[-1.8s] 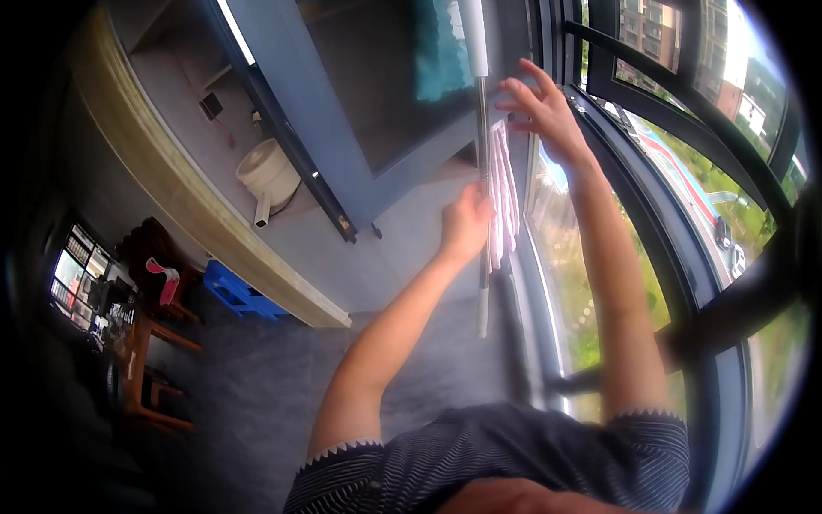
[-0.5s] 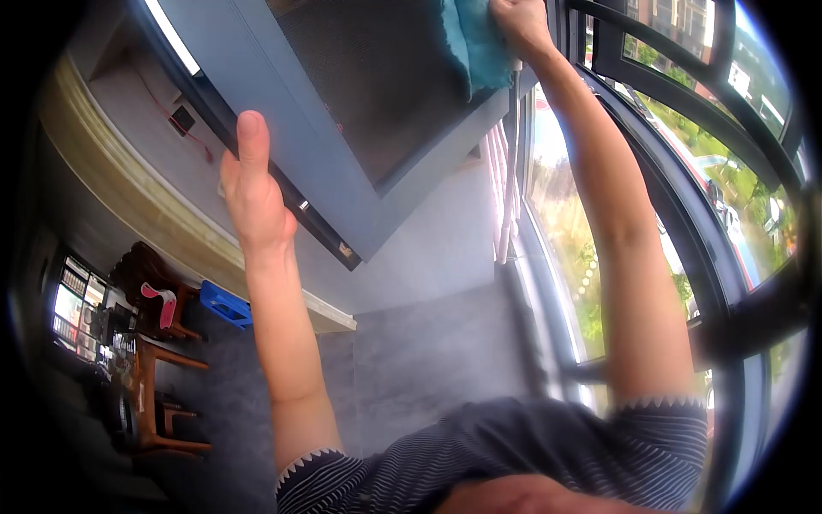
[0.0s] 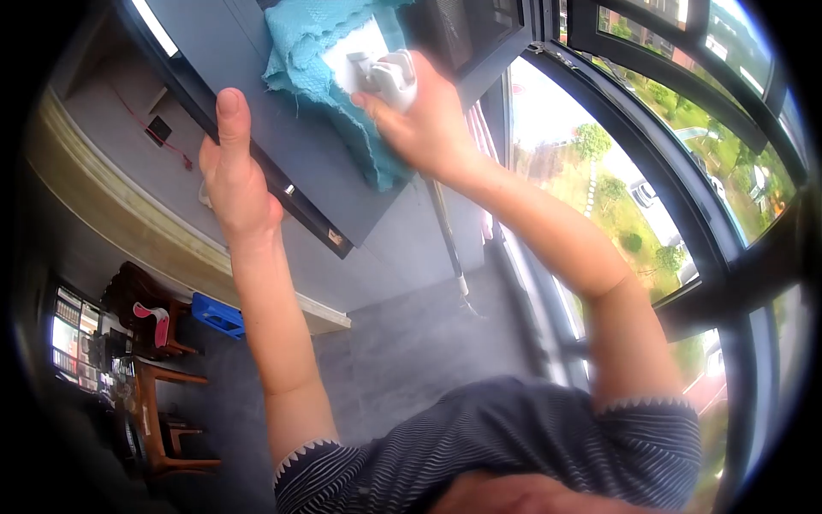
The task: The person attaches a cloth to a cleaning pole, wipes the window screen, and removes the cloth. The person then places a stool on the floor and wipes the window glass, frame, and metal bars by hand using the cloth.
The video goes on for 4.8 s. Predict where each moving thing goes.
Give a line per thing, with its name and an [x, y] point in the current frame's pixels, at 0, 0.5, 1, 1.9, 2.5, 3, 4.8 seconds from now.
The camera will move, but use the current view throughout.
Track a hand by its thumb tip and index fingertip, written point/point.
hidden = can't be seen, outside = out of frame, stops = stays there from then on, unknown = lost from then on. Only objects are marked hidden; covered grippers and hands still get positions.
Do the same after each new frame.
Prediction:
teal cleaning cloth: [321, 64] [444, 56] [513, 30] [450, 32] outside outside hidden
cleaning pole with flat white head: [434, 193] [491, 122] [523, 103] [505, 89] outside [496, 74] hidden
mesh window screen with blue-gray frame: [347, 45] [350, 75] [346, 68] [331, 45] outside [337, 13] hidden
left hand: [219, 92]/[247, 70] [207, 104]/[231, 83] [175, 141]/[196, 110] [190, 132]/[202, 116] [195, 143]/[229, 115] [217, 110]/[260, 92] unknown
right hand: [354, 103]/[381, 65] [456, 26]/[460, 18] outside [469, 11]/[474, 9] outside outside unknown

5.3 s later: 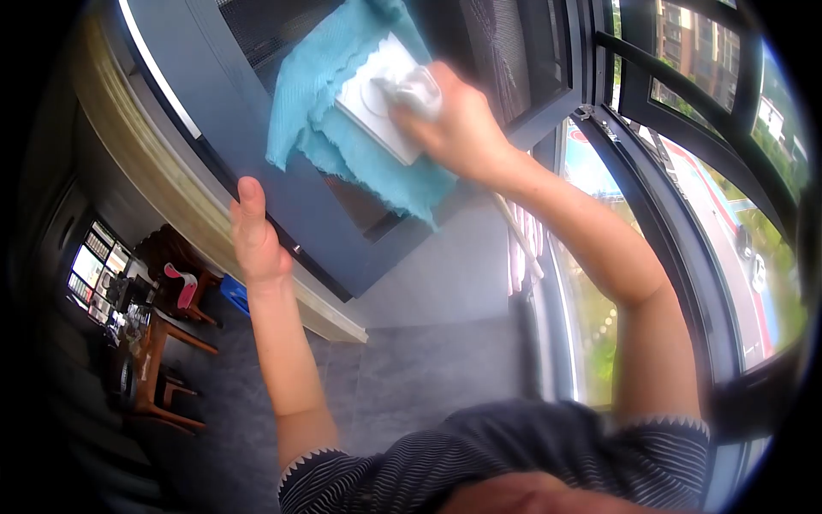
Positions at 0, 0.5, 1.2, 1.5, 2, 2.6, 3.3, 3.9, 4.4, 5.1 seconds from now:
teal cleaning cloth: [337, 109] [535, 52] [464, 91] [438, 119] [336, 145] [550, 97] [554, 170] [530, 273] [460, 324] [417, 418]
cleaning pole with flat white head: [495, 195] [545, 139] [509, 141] [491, 164] [382, 151] [562, 164] [510, 286] [492, 357] [490, 379] [496, 387]
mesh window screen with blue-gray frame: [385, 64] [368, 99] [366, 102] [355, 114] [387, 68] [372, 96] [381, 168] stops
left hand: [235, 181]/[274, 152] [229, 184]/[267, 155] [234, 188]/[271, 149] [227, 182]/[254, 153] [218, 182]/[241, 151] [204, 202]/[233, 163] [257, 221]/[213, 201] [490, 316]/[486, 280] [398, 318]/[408, 310] [405, 396]/[411, 396]
right hand: [399, 98]/[415, 71] outside [456, 23]/outside [441, 54]/[477, 17] [393, 174]/[414, 112] [558, 58]/[560, 51] [548, 171]/[538, 161] [524, 259]/[512, 245] [496, 344]/[495, 337] [502, 348]/[504, 344]

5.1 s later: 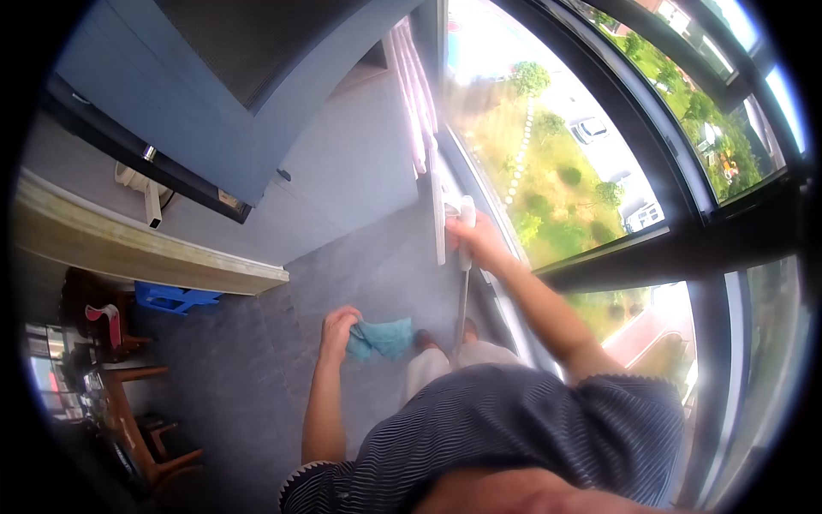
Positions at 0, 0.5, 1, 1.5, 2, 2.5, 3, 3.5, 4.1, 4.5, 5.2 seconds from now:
teal cleaning cloth: [380, 338] [342, 361] [248, 408] [213, 412] [182, 393] [187, 404] [177, 395] [153, 359] [202, 363] [262, 374] [437, 267]
cleaning pole with flat white head: [465, 267] [391, 295] [270, 370] [238, 382] [184, 328] [147, 283] [163, 283] [169, 297] stops
left hand: [356, 318]/[363, 316] [388, 330]/[375, 323] [220, 401]/[228, 396] [190, 406]/[195, 403] [172, 385]/[177, 383] [181, 400]/[184, 399] [173, 391]/[176, 391] [153, 357]/[156, 353] [195, 362]/[201, 356] [261, 347]/[270, 337] [441, 239]/[459, 253]
right hand: [446, 222]/[446, 218] [327, 299]/[318, 270] [272, 376]/[270, 353] [243, 367]/[267, 363] [178, 326]/[186, 327] [146, 306]/[154, 309] [168, 317]/[172, 305] [162, 352]/[160, 346] [209, 378]/[216, 366] [251, 380]/[262, 368] [407, 288]/[429, 266]

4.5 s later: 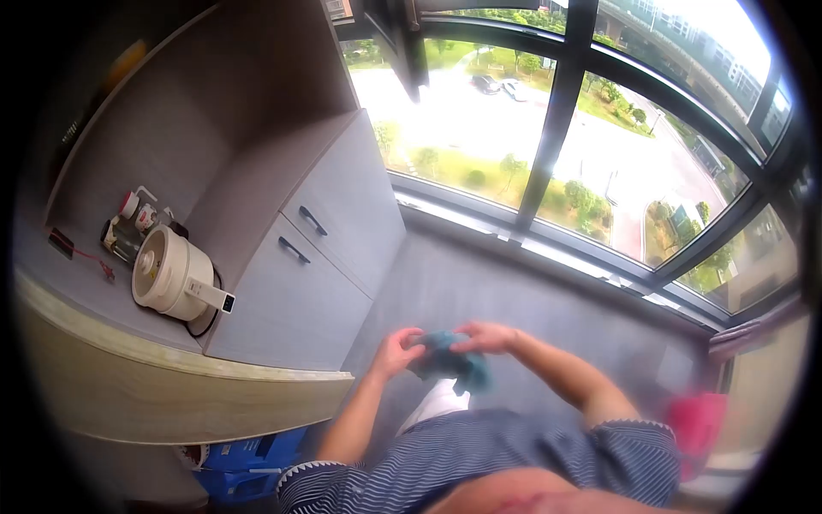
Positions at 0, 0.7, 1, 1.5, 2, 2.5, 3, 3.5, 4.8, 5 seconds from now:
teal cleaning cloth: [447, 359] [493, 155] [525, 108] [407, 7] [438, 12] [495, 38] [520, 33] outside outside outside
left hand: [421, 346]/[420, 332] [478, 152]/[493, 152] [500, 102]/[515, 101] outside [454, 17]/[446, 24] [493, 21]/[490, 20] [552, 35]/[551, 34] outside outside outside
right hand: [452, 346]/[446, 344] [495, 158]/[492, 148] [535, 89]/[528, 82] [560, 50]/[555, 41] [554, 52]/[550, 43] [559, 55]/[554, 47] [565, 65]/[561, 57] [575, 60]/[572, 53] [554, 46]/[550, 37] [550, 42]/[546, 32]

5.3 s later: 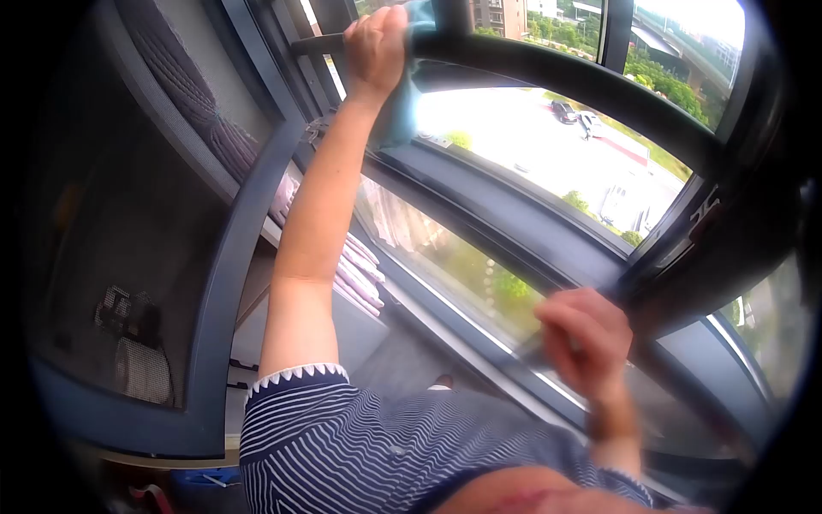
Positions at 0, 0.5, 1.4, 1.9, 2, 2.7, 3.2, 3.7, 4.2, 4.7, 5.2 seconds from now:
teal cleaning cloth: [403, 80] [320, 64] [310, 98] [385, 99] [342, 97] [379, 108] [350, 98] [369, 36] outside outside [299, 12]
left hand: [387, 11]/[389, 22] [297, 29]/[300, 33] [294, 45]/[298, 34] [338, 41]/[348, 19] [314, 43]/[318, 29] [367, 105]/[368, 104] [323, 82]/[326, 80] [362, 13]/[371, 10] outside outside outside
right hand: [542, 323]/[539, 311] [523, 267]/[516, 255] [516, 272]/[511, 259] [516, 275]/[509, 262] [516, 275]/[510, 262] [505, 274]/[499, 258] [509, 280]/[506, 269] [511, 283]/[510, 274] [520, 292]/[520, 286] [517, 293]/[514, 287] [515, 282]/[507, 272]

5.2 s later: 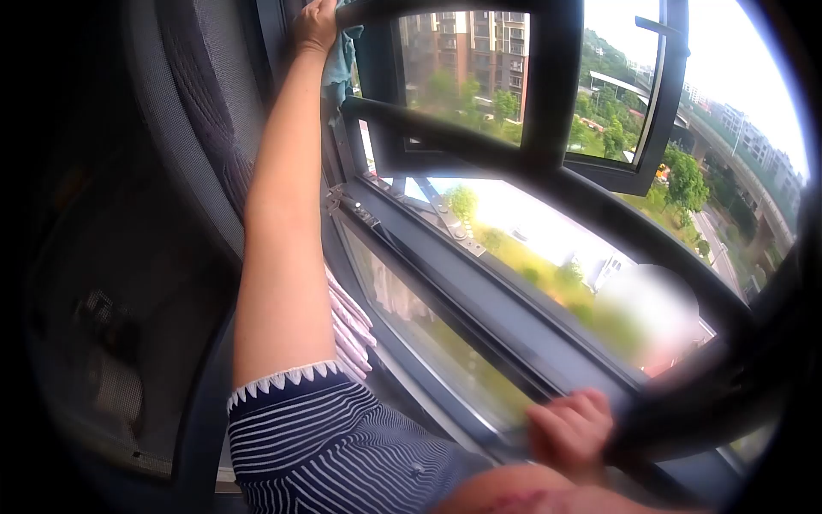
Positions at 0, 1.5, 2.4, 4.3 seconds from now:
teal cleaning cloth: [342, 58] hidden outside hidden

